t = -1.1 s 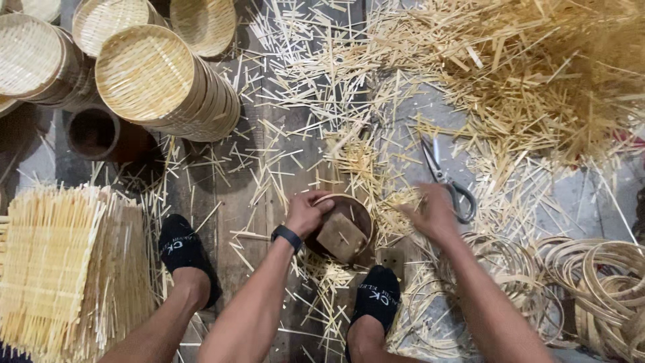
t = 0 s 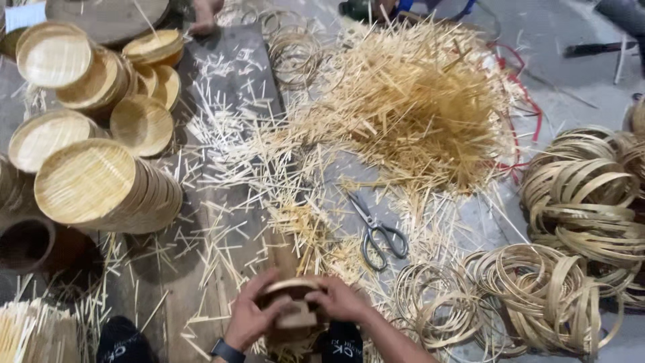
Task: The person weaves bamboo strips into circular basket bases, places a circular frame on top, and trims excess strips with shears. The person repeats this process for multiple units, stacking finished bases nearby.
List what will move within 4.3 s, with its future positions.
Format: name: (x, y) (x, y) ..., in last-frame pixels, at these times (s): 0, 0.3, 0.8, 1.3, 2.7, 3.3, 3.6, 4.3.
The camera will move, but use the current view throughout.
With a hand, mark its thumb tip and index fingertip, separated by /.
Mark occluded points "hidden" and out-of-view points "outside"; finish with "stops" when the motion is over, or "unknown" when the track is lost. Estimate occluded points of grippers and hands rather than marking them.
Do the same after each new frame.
round woven bamboo basket: (290, 300) (293, 293) (289, 272) (288, 278) (293, 273) (286, 268) (282, 265) (220, 265)
round wooden press with block handle: (292, 311) (296, 304) (298, 286) (297, 293) (298, 290) (293, 282) (292, 277) (305, 270)
left hand: (284, 296)/(278, 273) (283, 286)/(284, 270) (270, 281)/(268, 265) (275, 277)/(279, 261) (285, 269)/(287, 255) (271, 260)/(263, 253) (270, 257)/(266, 253) (180, 255)/(188, 262)
right hand: (306, 297)/(296, 283) (304, 288)/(296, 266) (317, 274)/(308, 261) (300, 269)/(288, 257) (305, 266)/(289, 252) (278, 301)/(297, 260) (278, 285)/(297, 268) (306, 279)/(316, 249)

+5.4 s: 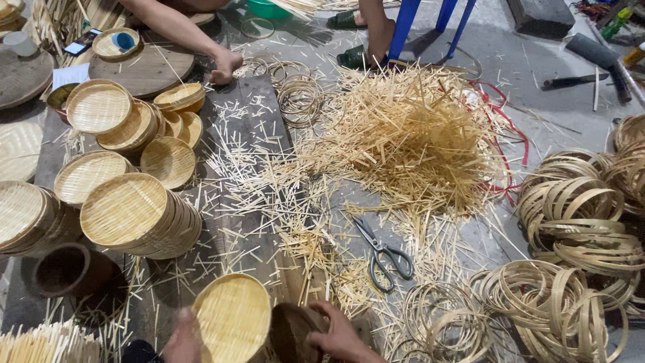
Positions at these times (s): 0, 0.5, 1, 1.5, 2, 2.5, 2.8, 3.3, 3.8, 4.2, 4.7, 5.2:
round woven bamboo basket: (231, 319) (268, 323) (266, 310) (267, 313) (259, 312) (271, 302) (106, 216) (102, 219) (97, 217) (93, 215) (90, 215) (71, 229)
round wooden press with block handle: (294, 333) (263, 324) stops
left hand: (191, 307)/(199, 313) (240, 302)/(233, 296) (285, 352)/(285, 330) (284, 354)/(280, 334) (290, 349)/(270, 314) (238, 340)/(253, 324) (129, 263)/(134, 243) (113, 255)/(125, 251) (113, 256)/(123, 251) (113, 254)/(121, 245) (120, 256)/(101, 226) outside
right hand: (304, 337)/(309, 306) (327, 328)/(326, 326) (322, 348)/(325, 345) (322, 351)/(326, 349) (315, 348)/(318, 348) (315, 350)/(315, 341) (319, 351)/(322, 349) (323, 355)/(321, 345) (323, 355)/(323, 350) (319, 354)/(320, 348) (319, 355)/(320, 350) (316, 347)/(317, 343)

